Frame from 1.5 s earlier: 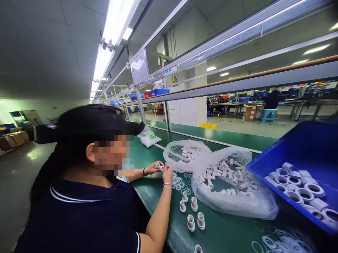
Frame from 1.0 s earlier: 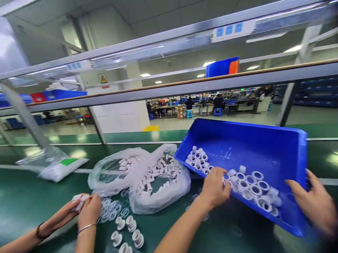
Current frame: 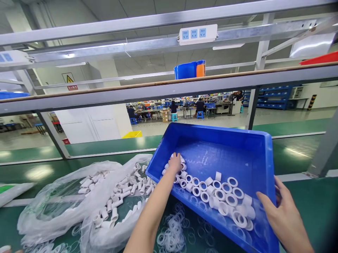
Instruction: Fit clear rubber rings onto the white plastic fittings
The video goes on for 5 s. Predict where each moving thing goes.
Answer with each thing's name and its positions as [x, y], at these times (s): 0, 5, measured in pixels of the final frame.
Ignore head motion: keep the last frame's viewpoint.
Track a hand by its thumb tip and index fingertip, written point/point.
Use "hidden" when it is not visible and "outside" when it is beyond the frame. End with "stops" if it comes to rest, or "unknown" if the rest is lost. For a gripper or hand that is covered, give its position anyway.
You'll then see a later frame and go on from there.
blue plastic bin: [217, 179] [156, 222]
left hand: [181, 165]/[179, 154] outside
right hand: [257, 187]/[270, 174] outside

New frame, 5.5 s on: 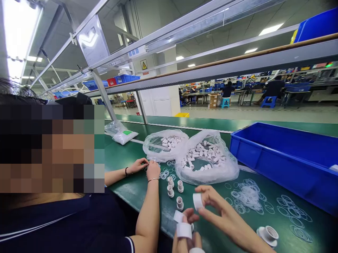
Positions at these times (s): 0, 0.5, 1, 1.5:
bunch of white plastic collars: [184, 232] [178, 238] outside [198, 251]
white plastic collar: [198, 201] [188, 203] hidden hidden
white plastic collar: [178, 216] [176, 233] [224, 245] [185, 179]
white plastic fitting: [180, 203] [188, 204] [253, 236] [253, 236]
left hand: [191, 213]/[194, 201] [168, 169]/[173, 166] [180, 173]/[183, 171] [165, 161]/[167, 160]
right hand: [200, 207]/[202, 210] [190, 210]/[192, 207] [244, 246]/[230, 229] [186, 185]/[188, 183]

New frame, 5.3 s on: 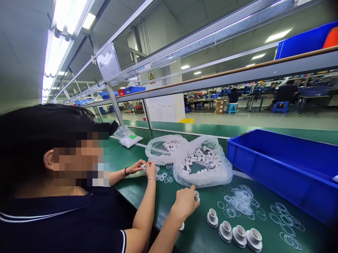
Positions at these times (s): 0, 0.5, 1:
white plastic fitting: [196, 197] [207, 235] hidden
left hand: [196, 203]/[194, 193] [206, 244]/[207, 235] [200, 247]/[204, 229]

